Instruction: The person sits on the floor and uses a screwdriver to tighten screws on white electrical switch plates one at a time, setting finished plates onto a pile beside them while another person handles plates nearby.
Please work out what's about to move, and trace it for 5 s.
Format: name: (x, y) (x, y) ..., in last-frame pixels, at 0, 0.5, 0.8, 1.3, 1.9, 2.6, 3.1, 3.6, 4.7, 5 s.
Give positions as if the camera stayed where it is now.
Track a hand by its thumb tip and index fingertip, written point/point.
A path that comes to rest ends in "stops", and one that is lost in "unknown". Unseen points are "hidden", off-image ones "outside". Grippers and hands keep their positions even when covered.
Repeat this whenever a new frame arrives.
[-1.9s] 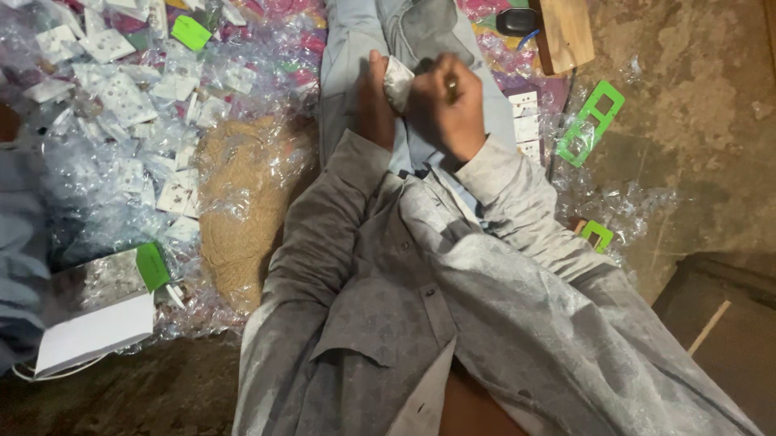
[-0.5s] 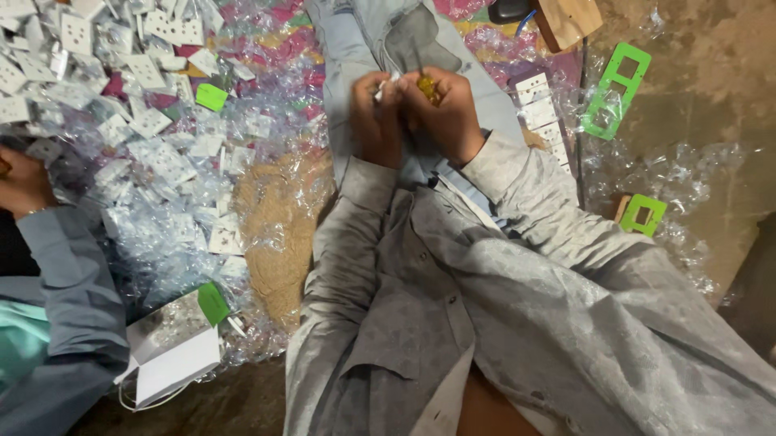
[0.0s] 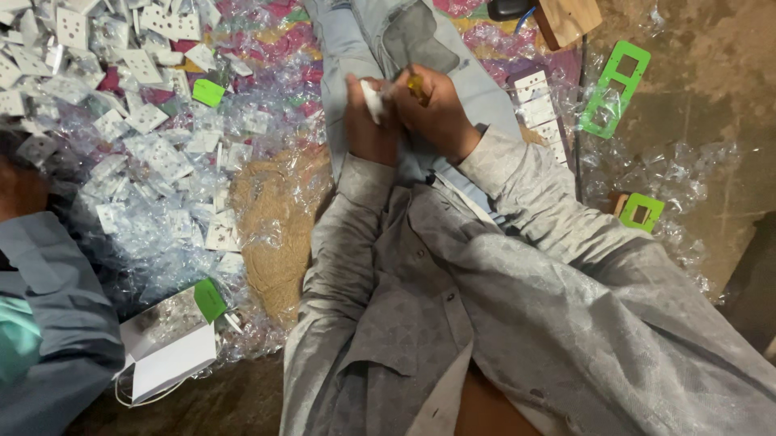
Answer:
yellow-handled screwdriver: (413, 82) (403, 129) (391, 114) (426, 67) (412, 71) (408, 67) (391, 83) (394, 87) (397, 83) (403, 76)
white switch plate: (373, 101) (338, 91) (345, 81) (380, 86) (383, 83) (364, 81) (360, 88) (367, 94) (373, 98) (374, 101)
left hand: (343, 75)/(368, 89) (306, 79)/(336, 79) (343, 77)/(350, 69) (359, 75)/(386, 70) (353, 72)/(381, 48) (369, 80)/(363, 59) (327, 78)/(365, 68) (334, 77)/(366, 79) (346, 76)/(371, 83) (342, 74)/(375, 89)
right hand: (392, 92)/(396, 101) (396, 155)/(396, 145) (379, 129)/(379, 124) (393, 65)/(395, 54) (382, 88)/(390, 81) (391, 67)/(384, 58) (378, 96)/(373, 79) (383, 90)/(381, 81) (383, 86)/(388, 82) (380, 86)/(388, 84)

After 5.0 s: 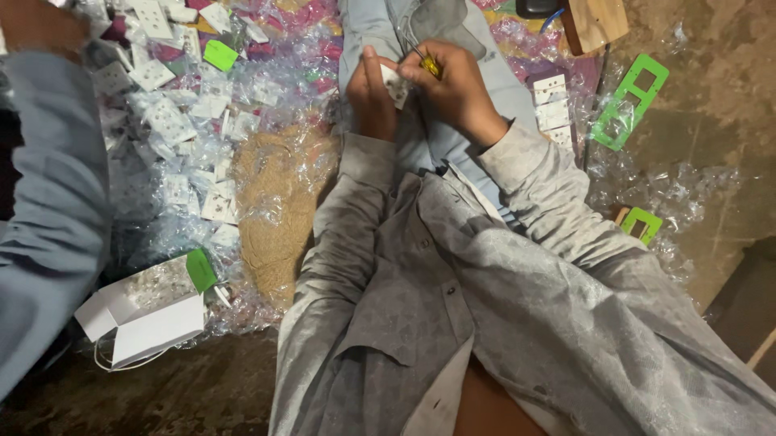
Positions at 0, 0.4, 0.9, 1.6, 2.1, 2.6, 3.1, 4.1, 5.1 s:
yellow-handled screwdriver: (428, 62) (418, 73) (442, 65) (425, 61) (414, 58) (456, 33) (422, 74) (422, 71) (386, 4)
white switch plate: (394, 85) (392, 83) (410, 69) (407, 49) (388, 56) (401, 77) (404, 69) (400, 63) hidden
clear plastic pouch: hidden hidden hidden hidden hidden (424, 46) (399, 65) (401, 62) hidden
left hand: (365, 53)/(395, 73) (361, 51)/(390, 69) (385, 35)/(408, 46) (386, 10)/(390, 4) (360, 21)/(383, 22) (372, 42)/(404, 54) (379, 42)/(404, 46) (374, 48)/(384, 37) outside
right hand: (403, 69)/(412, 69) (397, 79)/(399, 67) (420, 64)/(425, 55) (227, 204)/(208, 202) (382, 80)/(381, 37) (428, 25)/(435, 21) (391, 71)/(394, 7) (399, 81)/(401, 52) outside

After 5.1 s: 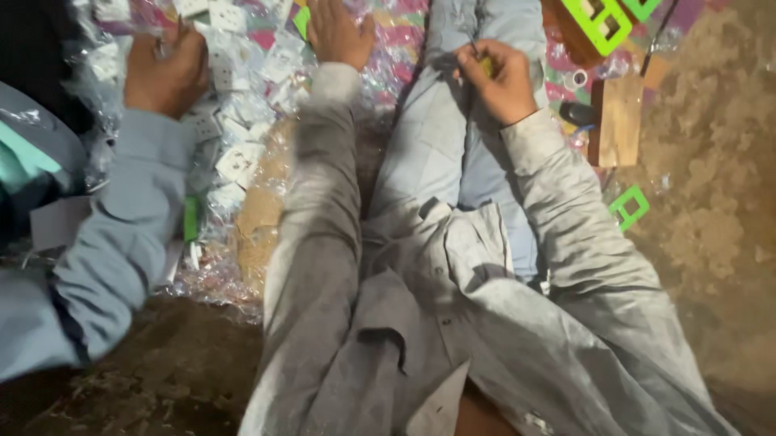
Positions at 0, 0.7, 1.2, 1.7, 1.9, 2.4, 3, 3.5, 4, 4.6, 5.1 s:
yellow-handled screwdriver: (484, 63) (485, 75) (489, 87) (488, 78) (487, 78) (486, 112) (505, 141) (493, 135) (491, 129) (479, 137) (489, 144)
white switch plate: hidden hidden hidden hidden hidden (440, 79) (460, 103) (461, 111) (463, 110) (452, 112) (453, 127)
right hand: (464, 47)/(461, 48) (468, 69)/(463, 69) (465, 72)/(464, 81) (469, 69)/(466, 71) (468, 70)/(464, 73) (480, 118)/(482, 94) (495, 133)/(497, 124) (488, 125)/(493, 131) (485, 123)/(496, 130) (467, 133)/(481, 134) (472, 140)/(487, 147)

